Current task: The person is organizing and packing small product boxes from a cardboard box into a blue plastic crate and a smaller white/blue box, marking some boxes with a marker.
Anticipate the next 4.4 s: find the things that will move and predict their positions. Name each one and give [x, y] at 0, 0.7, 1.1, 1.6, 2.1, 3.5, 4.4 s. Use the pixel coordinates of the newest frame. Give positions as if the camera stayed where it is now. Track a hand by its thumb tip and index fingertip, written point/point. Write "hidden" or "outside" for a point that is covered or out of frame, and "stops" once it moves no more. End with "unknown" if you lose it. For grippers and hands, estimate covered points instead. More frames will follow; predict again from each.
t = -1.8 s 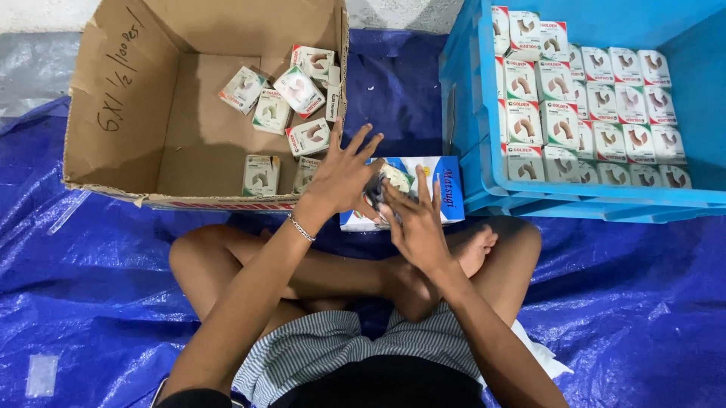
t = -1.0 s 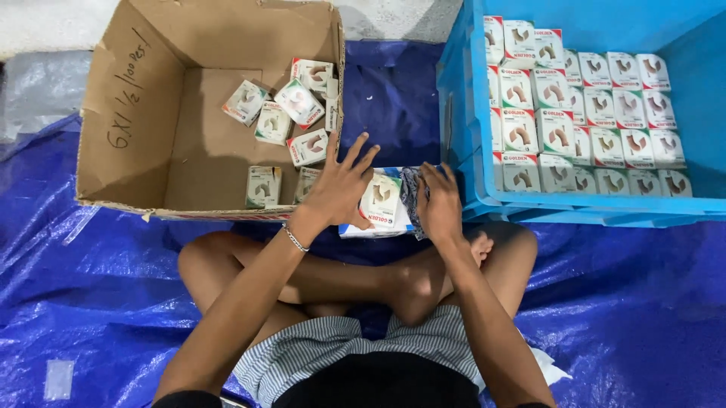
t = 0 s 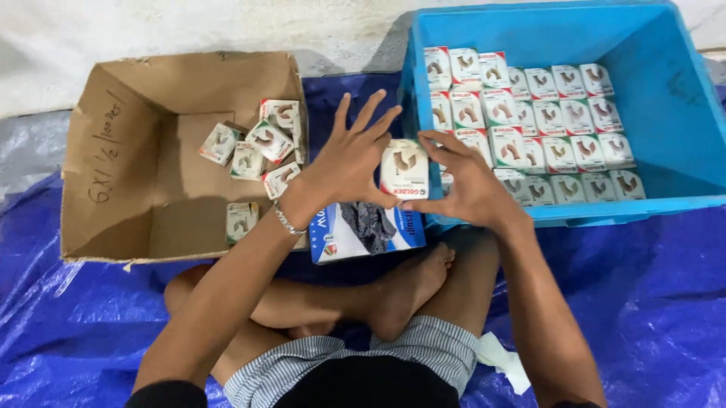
small white Golden product box: [404, 171] [494, 93] [508, 65] [494, 57] [500, 66] stops
left hand: [396, 206]/[385, 140] [484, 123]/[477, 65] [494, 91]/[490, 49] [478, 80]/[497, 64] [474, 82]/[475, 75] [259, 191]/[258, 191] [262, 190]/[254, 179]
right hand: [407, 209]/[417, 136] [511, 121]/[504, 64] [522, 87]/[516, 38] [500, 83]/[496, 63] [492, 84]/[489, 71] [290, 185]/[294, 179] [264, 170]/[282, 174]

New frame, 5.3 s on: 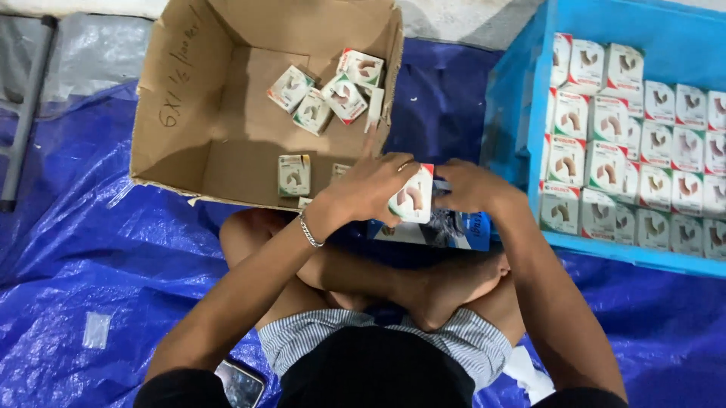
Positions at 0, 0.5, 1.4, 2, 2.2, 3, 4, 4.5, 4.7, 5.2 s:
small white Golden product box: [412, 194] [407, 213] [404, 222] [408, 219] [404, 220] [406, 210] [407, 217] stops
grey-blue patterned cloth: [445, 224] [449, 221] [448, 216] [448, 230] [417, 218] [407, 231] [427, 203] [432, 226] [421, 203] [437, 210]
left hand: [396, 220]/[420, 166] [389, 234]/[412, 195] [386, 239]/[410, 204] [395, 239]/[397, 191] stops
right hand: [428, 205]/[428, 177] [446, 221]/[442, 209] [446, 224]/[445, 210] [431, 212]/[434, 204] [410, 214]/[409, 196] [394, 226]/[394, 218] [415, 199]/[422, 197] [424, 218]/[430, 217] [409, 200]/[414, 198] [422, 201]/[430, 200]

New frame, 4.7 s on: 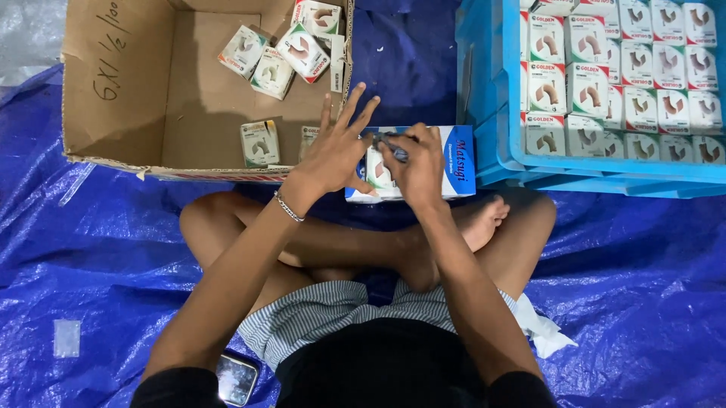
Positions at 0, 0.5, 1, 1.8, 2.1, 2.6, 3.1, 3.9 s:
grey-blue patterned cloth: [396, 148] [414, 155] [410, 176] [419, 167] [387, 159] [410, 152] [419, 170] [421, 162]
right hand: [383, 145]/[388, 142] [397, 146]/[405, 143] [389, 178]/[394, 171] [401, 159]/[405, 158] [373, 159]/[377, 158] [393, 144]/[398, 142] [402, 161]/[406, 164] [406, 153]/[409, 148]

